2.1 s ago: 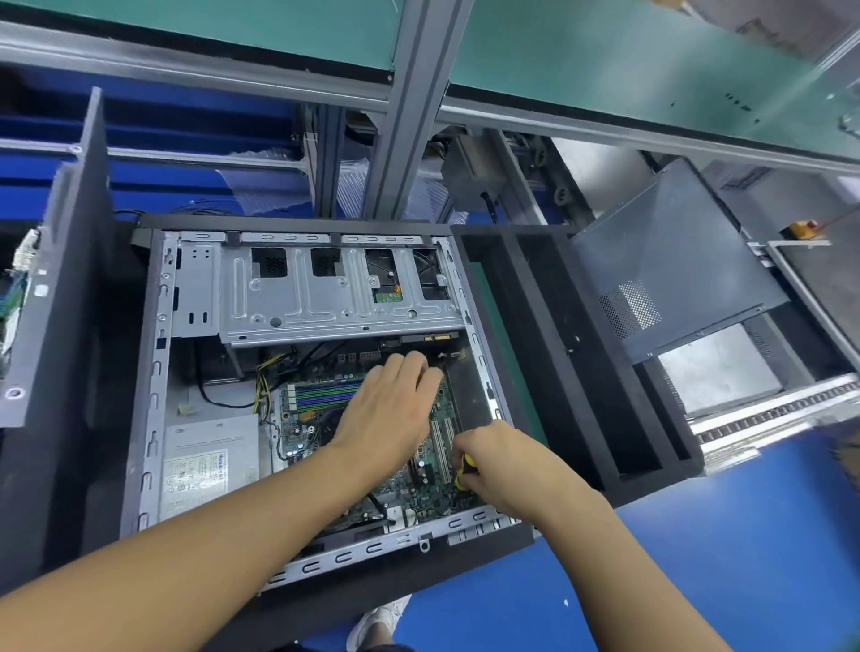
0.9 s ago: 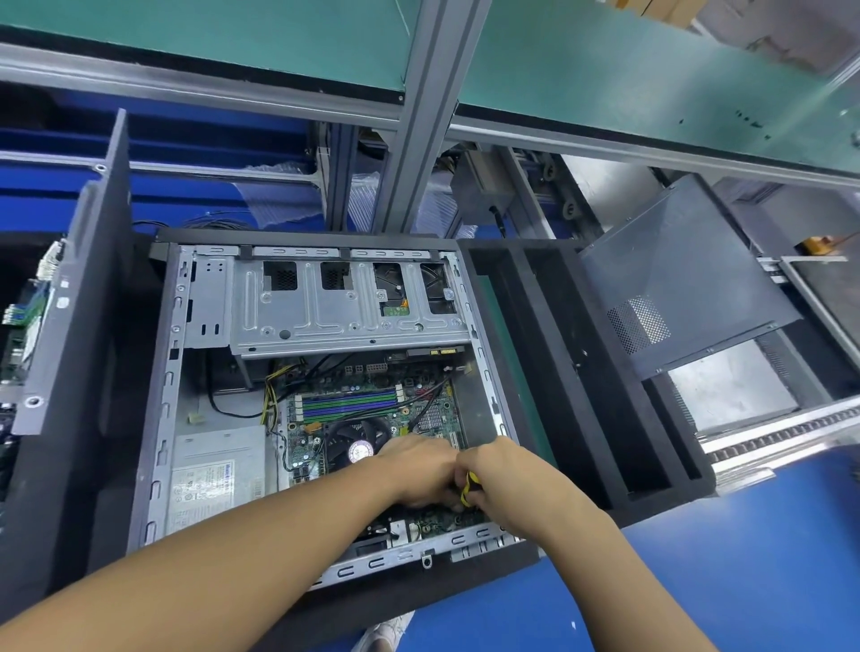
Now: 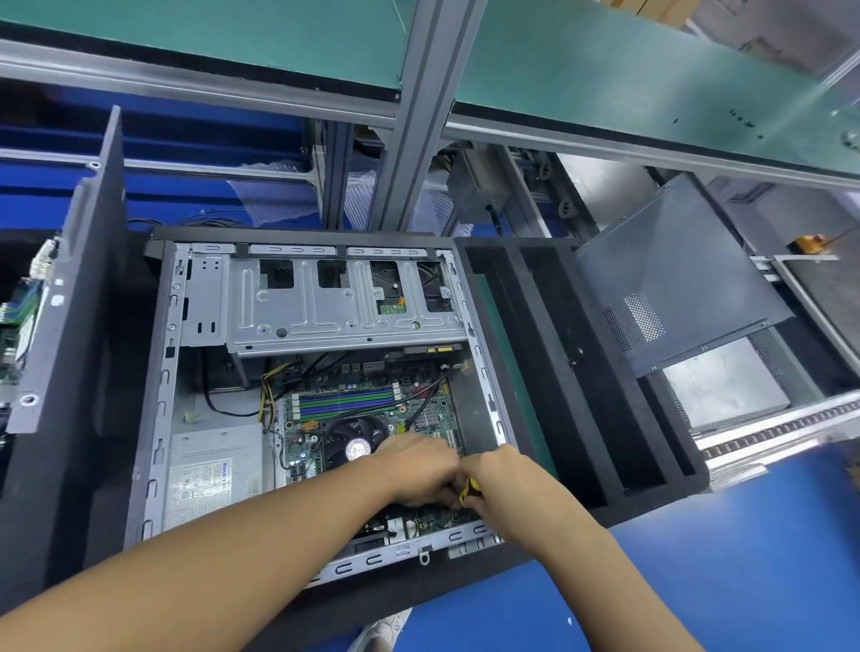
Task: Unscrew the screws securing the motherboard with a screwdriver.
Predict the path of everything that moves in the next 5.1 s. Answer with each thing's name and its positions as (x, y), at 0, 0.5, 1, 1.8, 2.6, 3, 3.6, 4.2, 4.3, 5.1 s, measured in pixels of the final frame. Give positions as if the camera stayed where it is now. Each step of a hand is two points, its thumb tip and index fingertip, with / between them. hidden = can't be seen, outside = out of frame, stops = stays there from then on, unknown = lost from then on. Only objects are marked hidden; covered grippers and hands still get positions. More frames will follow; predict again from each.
yellow and black screwdriver: (468, 491) (472, 493) (474, 489) (476, 490) (482, 494) (479, 493) (476, 502) (477, 497) (476, 497) (486, 500)
left hand: (463, 503)/(458, 487) (460, 504)/(452, 487) (463, 503)/(454, 483) (468, 512)/(465, 479) (471, 512)/(480, 490) (470, 507)/(464, 487) (472, 514)/(466, 494) (470, 510)/(459, 492) stops
right hand: (466, 491)/(469, 486) (461, 458)/(477, 460) (467, 460)/(510, 466) (501, 484)/(478, 475) (492, 490)/(485, 478) (477, 470)/(493, 462) (472, 470)/(506, 472) (478, 473)/(512, 484) (482, 479)/(491, 476) (514, 499)/(491, 490)

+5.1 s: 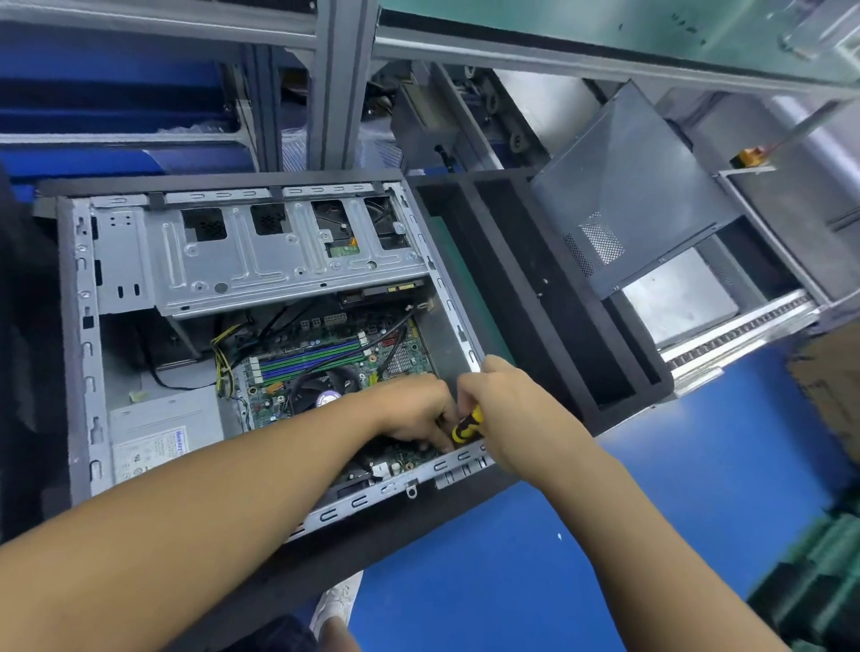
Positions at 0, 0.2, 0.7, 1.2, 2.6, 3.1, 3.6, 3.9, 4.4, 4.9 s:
left hand: (449, 446)/(437, 430) (451, 444)/(439, 434) (454, 448)/(445, 438) (453, 448)/(436, 430) (451, 444)/(443, 434) (455, 446)/(443, 427) (450, 445)/(436, 428) (458, 447)/(460, 428) (460, 448)/(448, 426) (446, 443)/(441, 432)
right hand: (493, 422)/(470, 416) (450, 415)/(470, 401) (495, 423)/(470, 414) (495, 424)/(474, 410) (444, 409)/(468, 393) (449, 393)/(457, 385) (474, 410)/(456, 405) (461, 391)/(470, 380) (449, 385)/(477, 380) (442, 388)/(472, 385)

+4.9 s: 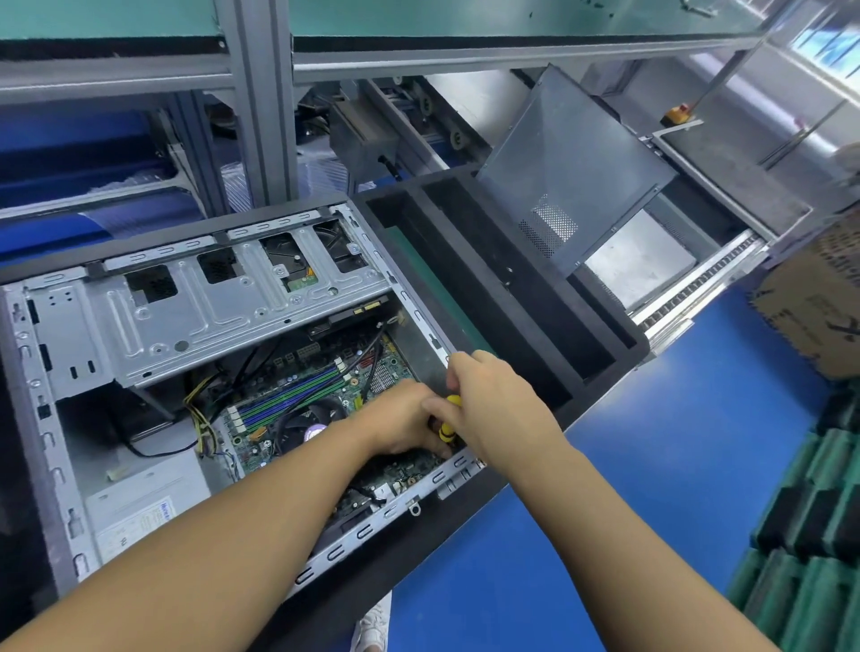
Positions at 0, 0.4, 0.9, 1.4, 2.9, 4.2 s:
yellow and black screwdriver: (447, 426) (453, 427) (452, 426) (451, 425) (454, 412) (529, 324)
left hand: (443, 450)/(435, 441) (443, 450)/(432, 438) (442, 451)/(431, 435) (450, 454)/(434, 435) (412, 440)/(434, 428) (435, 354)/(442, 363)
right hand: (425, 399)/(455, 390) (456, 418)/(443, 410) (457, 408)/(439, 405) (461, 406)/(446, 405) (458, 396)/(457, 390) (554, 321)/(568, 316)

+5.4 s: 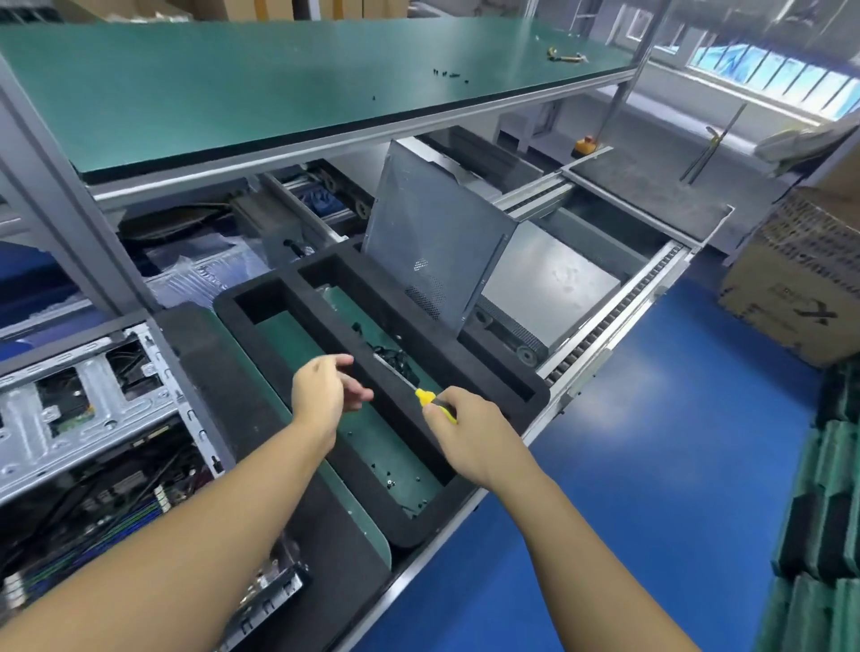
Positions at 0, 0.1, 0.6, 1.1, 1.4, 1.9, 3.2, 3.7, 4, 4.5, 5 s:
yellow and black screwdriver: (425, 397) (397, 386) (125, 420) (29, 476) (22, 504) outside outside outside outside outside outside
left hand: (332, 374)/(354, 363) (319, 358)/(347, 354) (89, 463)/(110, 480) outside outside outside outside outside outside outside outside
right hand: (427, 402)/(433, 418) (398, 390)/(404, 412) (140, 416)/(143, 439) (61, 474)/(53, 483) (13, 498)/(48, 486) outside outside outside outside outside outside

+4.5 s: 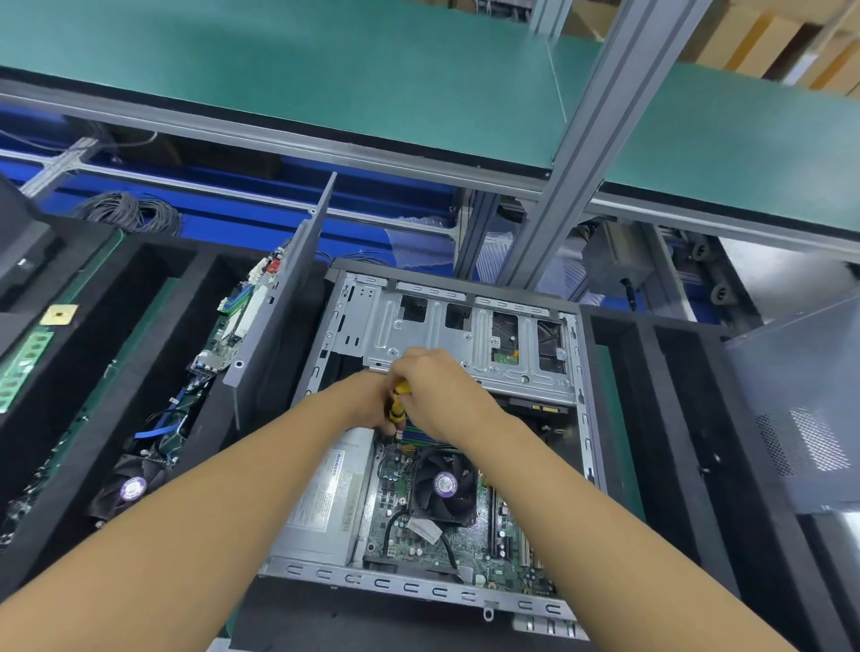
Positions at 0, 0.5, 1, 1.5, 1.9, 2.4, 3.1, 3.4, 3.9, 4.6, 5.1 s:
yellow and black screwdriver: (399, 406) (397, 404) (403, 406) (400, 407) (397, 409) (399, 411) (403, 415) (411, 405) (456, 381) (563, 369) (853, 496)
left hand: (391, 432)/(396, 418) (391, 432)/(398, 421) (395, 430)/(398, 410) (397, 434)/(400, 415) (396, 435)/(404, 410) (399, 434)/(400, 410) (400, 442)/(404, 410) (405, 432)/(402, 412) (384, 429)/(396, 413) (487, 406)/(500, 419) (682, 463)/(700, 478)
right hand: (406, 392)/(390, 387) (415, 390)/(385, 390) (414, 389)/(396, 384) (402, 385)/(394, 375) (394, 377)/(409, 372) (393, 377)/(401, 375) (406, 383)/(406, 376) (404, 389)/(413, 379) (467, 351)/(465, 355) (604, 318)/(602, 353) outside

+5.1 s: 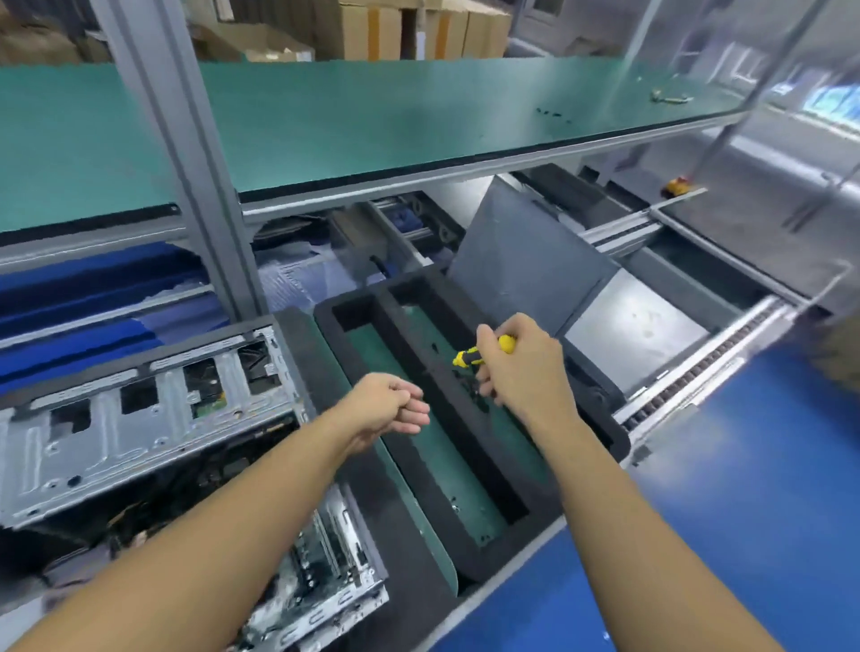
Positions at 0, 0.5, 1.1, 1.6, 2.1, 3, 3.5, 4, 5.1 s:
yellow and black screwdriver: (473, 356) (512, 393) (204, 462) outside (103, 650) outside outside outside outside
left hand: (402, 397)/(418, 399) (450, 394)/(444, 415) (194, 502)/(197, 518) (133, 565)/(133, 585) (140, 558)/(144, 583) (143, 556)/(151, 569) (139, 546)/(149, 558) (143, 549)/(148, 563) outside
right hand: (483, 328)/(493, 346) (520, 363)/(527, 383) (180, 405)/(222, 428) outside/(83, 645) outside/(111, 629) outside outside outside outside

